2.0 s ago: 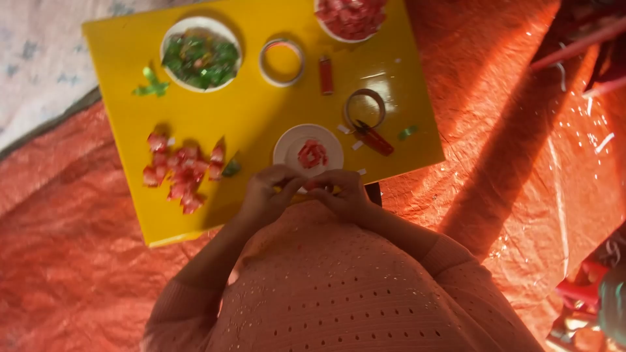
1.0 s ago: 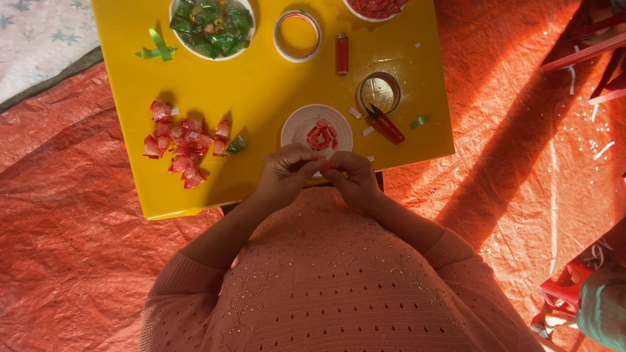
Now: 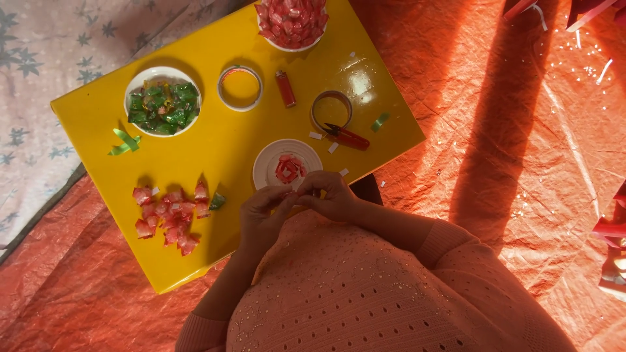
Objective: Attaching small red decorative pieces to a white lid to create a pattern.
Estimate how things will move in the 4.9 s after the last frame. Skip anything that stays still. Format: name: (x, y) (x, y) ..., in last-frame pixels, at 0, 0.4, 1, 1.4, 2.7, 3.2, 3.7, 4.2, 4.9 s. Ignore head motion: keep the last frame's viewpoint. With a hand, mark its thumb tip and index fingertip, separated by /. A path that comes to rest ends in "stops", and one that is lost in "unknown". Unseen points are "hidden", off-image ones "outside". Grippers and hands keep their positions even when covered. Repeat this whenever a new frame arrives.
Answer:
small red wrapped piece: (294, 194) (291, 194) (282, 188) (285, 189) (303, 179) (305, 174) (305, 170) (296, 167) (296, 169)
left hand: (292, 198)/(290, 186) (290, 199)/(282, 179) (284, 191)/(265, 170) (278, 196)/(264, 171) (304, 189)/(271, 163) (301, 192)/(273, 177) (294, 196)/(280, 200) (305, 193)/(281, 153) (303, 189)/(281, 155)
right hand: (295, 199)/(295, 196) (293, 199)/(296, 192) (293, 198)/(294, 184) (288, 191)/(285, 176) (304, 183)/(305, 172) (307, 176)/(308, 168) (309, 172)/(309, 166) (300, 168)/(300, 163) (299, 171)/(297, 163)

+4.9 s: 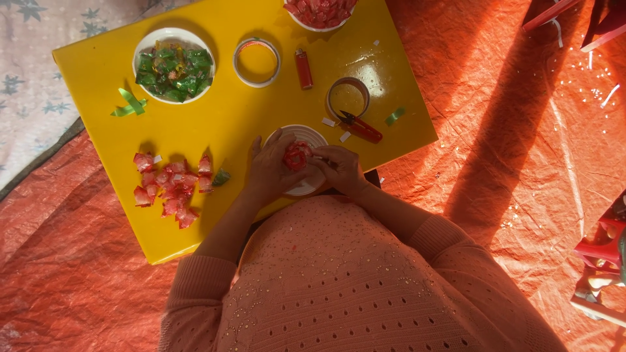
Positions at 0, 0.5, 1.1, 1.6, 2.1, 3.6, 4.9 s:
left hand: (310, 175)/(293, 138) (311, 174)/(273, 130) (303, 174)/(285, 133) (309, 177)/(280, 129) (308, 175)/(290, 138) (309, 176)/(274, 127) (308, 173)/(274, 136)
right hand: (310, 157)/(310, 148) (307, 175)/(304, 133) (305, 171)/(309, 134) (301, 175)/(309, 131) (294, 190)/(304, 135) (303, 183)/(313, 127) (302, 188)/(320, 136)

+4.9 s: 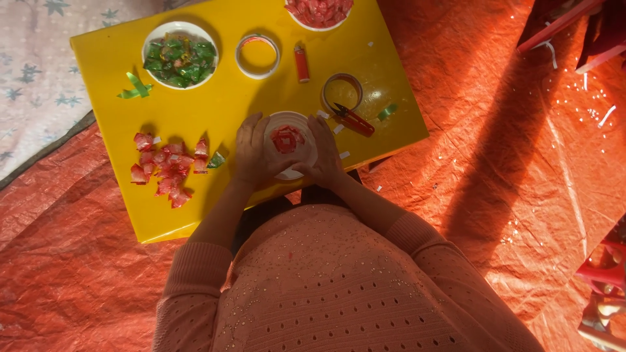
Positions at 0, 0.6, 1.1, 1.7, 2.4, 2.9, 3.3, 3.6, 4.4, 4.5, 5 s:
white round lid: (288, 146) (285, 141) (285, 140) (287, 141) (276, 143) (274, 139) (282, 134) (286, 133) (269, 127) (265, 113) (265, 113)
left hand: (298, 157)/(267, 118) (296, 156)/(263, 117) (297, 157)/(266, 117) (297, 156)/(266, 116) (297, 157)/(261, 118) (261, 144)/(249, 122) (294, 153)/(275, 116) (300, 156)/(274, 116) (259, 140)/(243, 121) (225, 142)/(214, 127) (181, 146)/(162, 141)

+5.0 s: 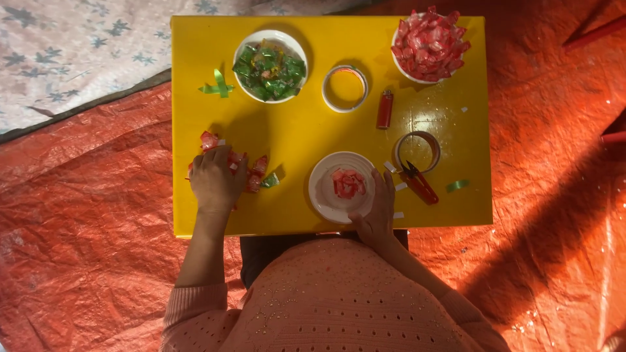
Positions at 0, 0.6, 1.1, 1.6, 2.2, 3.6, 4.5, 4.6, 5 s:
small red wrapped piece: hidden (246, 156) (307, 170) (327, 190) (341, 206) (334, 195) (318, 185) stops
left hand: (243, 158)/(228, 148) (247, 157)/(253, 152) (310, 171)/(309, 163) (328, 191)/(325, 184) (333, 200)/(340, 195) (337, 202)/(339, 191) (317, 190)/(323, 185) (309, 188)/(317, 180) (314, 192)/(318, 181)
right hand: (350, 219)/(377, 174) (334, 230)/(383, 176) (341, 211)/(377, 163) (351, 214)/(364, 190) (349, 210)/(347, 201) (355, 210)/(353, 206) (418, 179)/(424, 171) (410, 181)/(420, 170) (404, 185)/(412, 171)

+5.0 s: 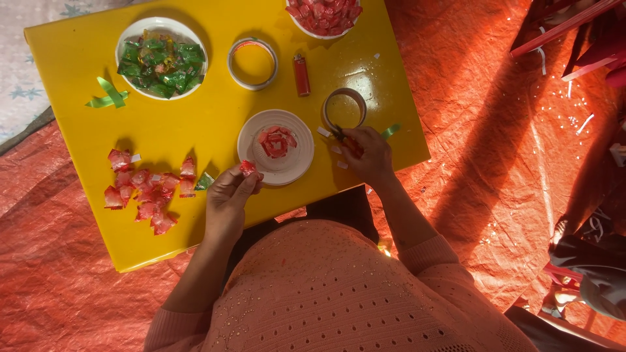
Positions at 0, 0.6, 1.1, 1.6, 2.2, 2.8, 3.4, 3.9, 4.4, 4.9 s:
red thread snips: (348, 143) (327, 153) stops
thin tape roll with brown core: (344, 110) (354, 110) (340, 136) (331, 158) (331, 176) hidden hidden hidden hidden (326, 187)
small red wrapped piece: (249, 169) (245, 168) (271, 175) (294, 177) (288, 173) (290, 172) (292, 175) (292, 174) (292, 175) (306, 180)
left hand: (252, 178)/(253, 166) (247, 178)/(249, 165) (277, 182)/(278, 172) (320, 172)/(318, 167) (291, 192)/(297, 155) (294, 180)/(293, 161) (297, 180)/(294, 162) (299, 184)/(296, 163) (294, 178)/(301, 166) (300, 183)/(309, 182)
right hand: (341, 144)/(343, 129) (346, 113)/(346, 105) (347, 151)/(347, 127) (324, 174)/(319, 155) (332, 170)/(328, 165) (305, 177)/(305, 172) (300, 174)/(301, 169) (299, 173)/(301, 167) (302, 173)/(299, 169) (318, 190)/(315, 174)

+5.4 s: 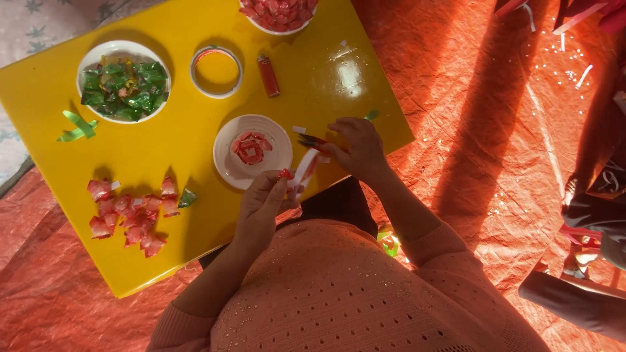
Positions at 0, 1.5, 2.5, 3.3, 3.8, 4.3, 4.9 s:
red thread snips: (317, 143) (265, 209) (264, 212) (309, 167) (337, 118) (296, 142) (296, 142)
thin tape roll with brown core: (304, 173) (260, 147) (270, 154) (294, 184) (335, 95) (319, 95) (319, 95)
small red wrapped piece: (286, 175) (248, 169) (256, 172) (274, 182) (258, 172) (268, 176) (271, 182)
left hand: (281, 180)/(294, 178) (248, 179)/(254, 185) (252, 182)/(261, 182) (270, 189)/(278, 191) (263, 178)/(256, 177) (269, 183)/(264, 177) (266, 188)/(267, 187)
right hand: (324, 145)/(329, 125) (275, 194)/(261, 200) (278, 194)/(265, 202) (299, 180)/(298, 142) (328, 113)/(344, 108) (306, 153)/(307, 144) (273, 189)/(272, 181)

